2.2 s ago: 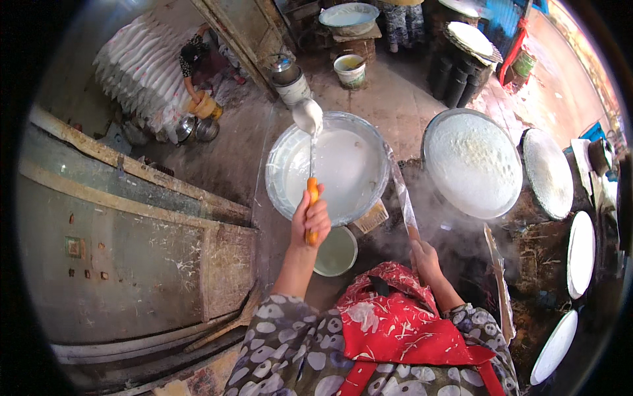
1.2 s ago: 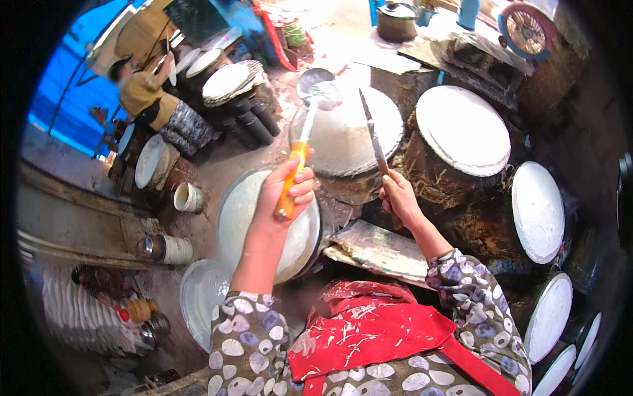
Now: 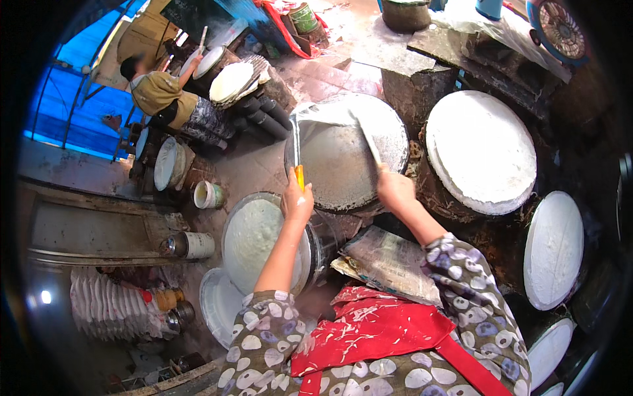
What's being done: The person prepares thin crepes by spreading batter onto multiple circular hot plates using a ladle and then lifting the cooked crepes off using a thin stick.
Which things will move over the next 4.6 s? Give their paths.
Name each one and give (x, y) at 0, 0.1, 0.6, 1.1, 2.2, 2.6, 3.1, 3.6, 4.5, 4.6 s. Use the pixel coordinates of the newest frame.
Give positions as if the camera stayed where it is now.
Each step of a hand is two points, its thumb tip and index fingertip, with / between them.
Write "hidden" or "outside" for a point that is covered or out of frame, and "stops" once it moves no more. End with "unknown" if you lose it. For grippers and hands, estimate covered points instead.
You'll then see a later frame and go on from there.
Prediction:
metal ladle with orange handle: (298, 156) (303, 159) (280, 183) (277, 207) (295, 217) (287, 238) (260, 237) (260, 239) (282, 229) (283, 232)
long thin metal spatula: (370, 142) (360, 147) (368, 125) (347, 160) (374, 185) (324, 187) (325, 207) (345, 210) (373, 214) (382, 204)
left hand: (309, 185)/(290, 166) (312, 189)/(295, 168) (294, 215)/(275, 196) (291, 238)/(277, 225) (306, 256)/(290, 239) (298, 285)/(280, 267) (276, 273)/(269, 257) (270, 273)/(269, 260) (286, 257)/(290, 255) (286, 261)/(290, 259)
right hand: (386, 176)/(386, 172) (375, 172)/(377, 168) (390, 153)/(390, 149) (379, 176)/(375, 170) (440, 204)/(431, 193) (354, 224)/(353, 216) (344, 242)/(346, 239) (361, 244)/(367, 241) (400, 245)/(404, 244) (413, 242)/(417, 242)

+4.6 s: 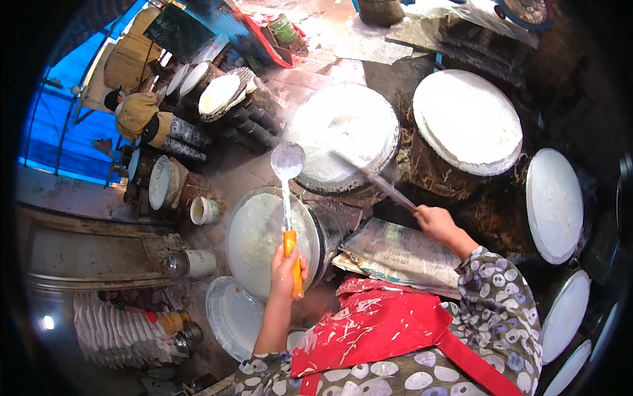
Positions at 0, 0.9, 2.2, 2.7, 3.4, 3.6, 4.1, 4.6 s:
metal ladle with orange handle: (288, 218) (296, 206) (279, 202) (245, 201) (264, 222) (279, 203) (366, 235) (380, 240)
long thin metal spatula: (381, 183) (364, 146) (294, 158) (338, 175) (390, 197) (440, 215) (413, 116) (438, 75)
left hand: (294, 246)/(298, 245) (299, 231)/(304, 228) (279, 220)/(289, 215) (234, 232)/(253, 217) (244, 242)/(264, 234) (268, 226)/(288, 216) (346, 256)/(367, 255) (367, 269)/(383, 265)
right hand: (417, 216)/(421, 216) (394, 172)/(396, 173) (340, 209)/(342, 205) (373, 197)/(375, 196) (407, 242)/(412, 242) (438, 268)/(441, 266) (450, 159)/(449, 155) (469, 118)/(470, 122)

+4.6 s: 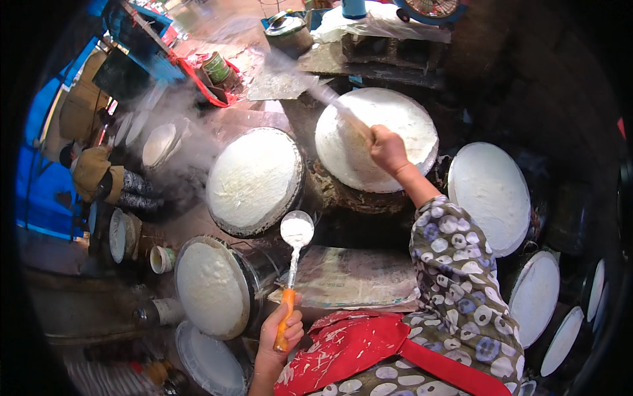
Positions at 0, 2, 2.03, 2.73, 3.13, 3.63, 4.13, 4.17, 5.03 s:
metal ladle with orange handle: (292, 277) (333, 281) (340, 284) (354, 283) (330, 294) (313, 296) (381, 289) (393, 291) (508, 281)
long thin metal spatula: (331, 101) hidden hidden (482, 361) (428, 275) (403, 267) (446, 316) (449, 319) (515, 305)
thin round crepe: (377, 139) outside outside outside stops
left hand: (283, 306)/(299, 300) (312, 285)/(325, 292) (316, 286)/(329, 293) (328, 287)/(346, 295) (311, 311)/(329, 309) (302, 311)/(320, 307) (365, 306)/(379, 301) (376, 311)/(388, 303) (491, 302)/(491, 288)
right hand: (370, 137)/(373, 140) outside outside (446, 390)/(452, 392) (424, 323)/(424, 326) (408, 315)/(410, 318) (421, 355)/(418, 355) (422, 356)/(419, 354) (483, 335)/(489, 329)

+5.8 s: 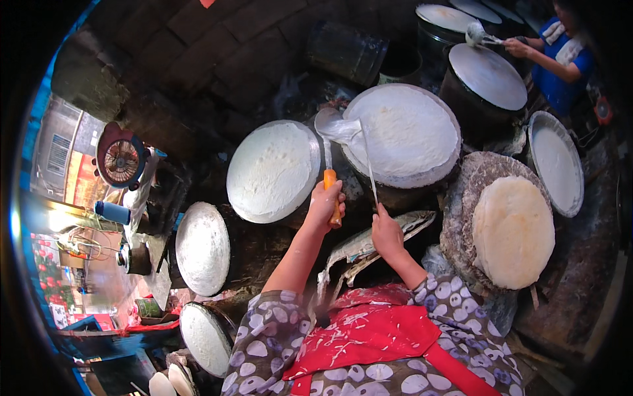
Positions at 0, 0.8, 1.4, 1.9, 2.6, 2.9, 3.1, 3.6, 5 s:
metal ladle with orange handle: (328, 164) (277, 178) (260, 227) (280, 223) (296, 247) (277, 310) (269, 367) outside outside
long thin metal spatula: (369, 166) (370, 130) (379, 153) (396, 158) (402, 155) (389, 162) (331, 193) (320, 367) outside
left hand: (342, 181)/(337, 186) (269, 200)/(287, 190) (254, 254)/(269, 242) (275, 249)/(290, 239) (295, 275)/(309, 262) (284, 333)/(294, 320) (286, 383)/(289, 368) outside outside
right hand: (372, 217)/(377, 206) (391, 197)/(392, 178) (430, 189)/(416, 171) (429, 204)/(424, 185) (427, 195)/(424, 181) (421, 200)/(417, 186) (378, 235)/(369, 216) (347, 339)/(339, 343) outside

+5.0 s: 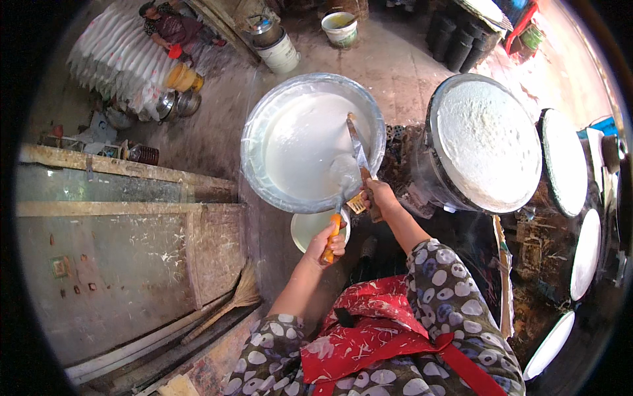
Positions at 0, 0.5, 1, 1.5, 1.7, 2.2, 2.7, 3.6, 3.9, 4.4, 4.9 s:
metal ladle with orange handle: (338, 208) (338, 209) (338, 208) (339, 209) (340, 209) (339, 208) (339, 208) (331, 197) (341, 206) (260, 196) (249, 165)
long thin metal spatula: (360, 158) (362, 155) (363, 154) (361, 157) (363, 163) (398, 162) (414, 174) (378, 189) (362, 190) (281, 158) (420, 178)
left hand: (333, 223)/(344, 225) (335, 223)/(346, 225) (336, 223)/(346, 225) (336, 223)/(345, 226) (336, 223)/(346, 227) (337, 223)/(346, 227) (338, 224)/(347, 226) (330, 211)/(330, 214) (325, 226)/(342, 227) (256, 227)/(275, 221) (250, 195)/(266, 187)
right hand: (368, 178)/(362, 187) (369, 176)/(362, 183) (367, 176)/(359, 183) (360, 182)/(353, 189) (360, 189)/(356, 197) (390, 193)/(385, 198) (407, 201)/(402, 208) (392, 229)/(388, 239) (374, 235)/(368, 246) (346, 224)/(353, 227) (427, 245)/(422, 252)

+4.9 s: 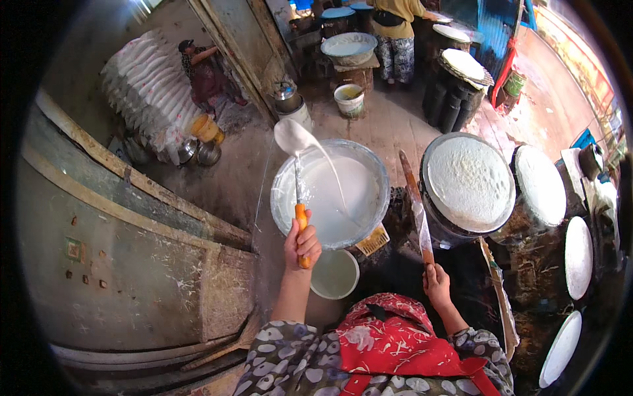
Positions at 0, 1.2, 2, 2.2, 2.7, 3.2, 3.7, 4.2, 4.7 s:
metal ladle with orange handle: (299, 194) (272, 161) (378, 146) (453, 156) (593, 265) (577, 280) (580, 244) (580, 227) (573, 219)
long thin metal spatula: (418, 213) (412, 206) (453, 209) (482, 231) (553, 313) (564, 306) (572, 296) (578, 271) (584, 280)
left hand: (295, 217)/(310, 211) (265, 166)/(275, 171) (376, 167)/(381, 173) (433, 160)/(446, 174) (586, 255)/(587, 274) (568, 287)/(568, 281) (569, 248)/(574, 240) (568, 233)/(574, 223) (561, 229)/(568, 216)
right hand: (428, 264)/(424, 272) (419, 258)/(415, 267) (446, 263)/(440, 272) (461, 276)/(456, 278) (527, 327)/(530, 322) (545, 315)/(546, 314) (555, 300)/(556, 302) (561, 286)/(563, 286) (568, 294)/(569, 291)

